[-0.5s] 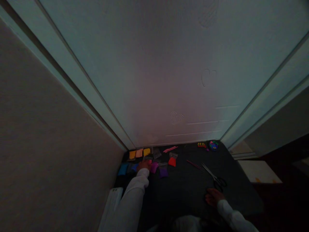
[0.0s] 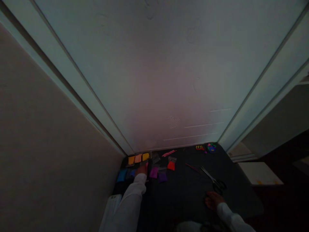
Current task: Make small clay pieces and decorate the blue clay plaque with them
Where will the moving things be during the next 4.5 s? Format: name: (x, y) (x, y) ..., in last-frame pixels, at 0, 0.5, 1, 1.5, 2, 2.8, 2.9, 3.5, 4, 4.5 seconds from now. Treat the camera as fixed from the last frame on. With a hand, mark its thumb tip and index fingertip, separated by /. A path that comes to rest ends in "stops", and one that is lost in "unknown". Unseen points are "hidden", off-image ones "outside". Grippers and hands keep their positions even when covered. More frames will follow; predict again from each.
clear bag for pink clay: (156, 173) (166, 181) (176, 187) (181, 191) (183, 198) (183, 203) (183, 202) (186, 205) (184, 207) (180, 206)
small pink clay lump: (155, 174) (161, 182) (172, 188) (177, 193) (179, 198) (178, 198) (178, 198) hidden hidden (187, 204)
right hand: (206, 191)/(207, 194) (200, 190)/(198, 191) (184, 186)/(182, 189) (187, 190)/(186, 194) (188, 198)/(191, 196) (192, 206)/(192, 201) (192, 209)/(190, 202) (189, 206)/(190, 205) (186, 212)/(188, 213) (189, 202)/(187, 199)

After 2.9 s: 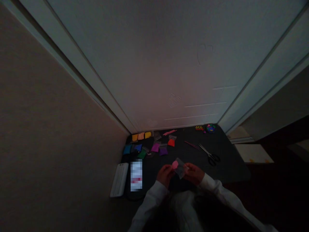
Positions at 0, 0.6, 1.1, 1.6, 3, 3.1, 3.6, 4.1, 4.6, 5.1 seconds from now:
small pink clay lump: (175, 165) hidden hidden (182, 168) (179, 167) (180, 168) (180, 166) (179, 165) (177, 163) (176, 163)
left hand: (170, 165)/(173, 165) (179, 170)/(178, 165) (179, 172)/(176, 173) (179, 168)/(173, 170) (177, 167)/(178, 165) (178, 167)/(179, 166) (179, 167)/(181, 167) (180, 167)/(182, 166) (178, 165)/(180, 162) (178, 163)/(180, 161)
right hand: (186, 172)/(185, 167) (183, 169)/(185, 169) (181, 172)/(182, 174) (184, 166)/(182, 165) (179, 163)/(178, 166) (180, 162)/(179, 166) (181, 160)/(181, 163) (180, 161)/(181, 164) (181, 159)/(183, 162) (179, 159)/(179, 162)

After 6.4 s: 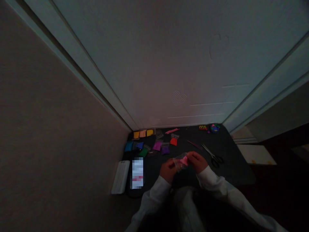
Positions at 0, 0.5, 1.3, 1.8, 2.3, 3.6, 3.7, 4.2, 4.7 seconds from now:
clear bag for pink clay: (181, 162) (177, 159) (179, 160) (179, 161) (178, 160) (179, 160) (179, 158) (183, 162) (187, 167)
small pink clay lump: (184, 160) hidden hidden hidden hidden (179, 165) (179, 162) (185, 167) (193, 171)
left hand: (182, 165)/(183, 162) (177, 163)/(175, 161) (181, 162)/(180, 161) (177, 161)/(177, 161) (176, 160)/(176, 160) (177, 156)/(177, 158) (176, 154)/(177, 156) (180, 159)/(181, 162) (187, 174)/(193, 173)
right hand: (187, 154)/(187, 157) (180, 167)/(179, 161) (183, 162)/(180, 160) (181, 161)/(181, 160) (180, 161)/(181, 160) (182, 156)/(182, 156) (181, 155)/(182, 156) (184, 155)/(184, 156) (182, 161)/(181, 161)

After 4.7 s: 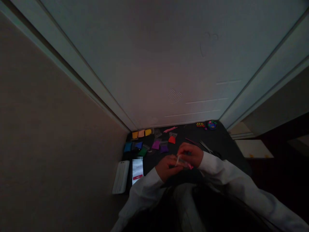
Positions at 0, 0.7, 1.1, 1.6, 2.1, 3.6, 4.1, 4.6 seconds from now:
clear bag for pink clay: (183, 162) (175, 155) (177, 154) (175, 153) (172, 152) (155, 153) (156, 133) (157, 134)
small pink clay lump: (189, 166) (179, 154) (184, 155) (181, 154) (182, 153) (187, 151) hidden hidden
left hand: (183, 169)/(189, 167) (174, 160)/(180, 155) (176, 159)/(178, 157) (169, 149)/(174, 149) (170, 150)/(171, 152) (151, 153)/(155, 153) (158, 132)/(157, 130) unknown
right hand: (179, 156)/(177, 157) (184, 155)/(181, 151) (181, 160)/(179, 153) (181, 157)/(179, 151) (183, 155)/(182, 152) (185, 150)/(188, 154) (181, 160)/(181, 161) (184, 158)/(180, 155)

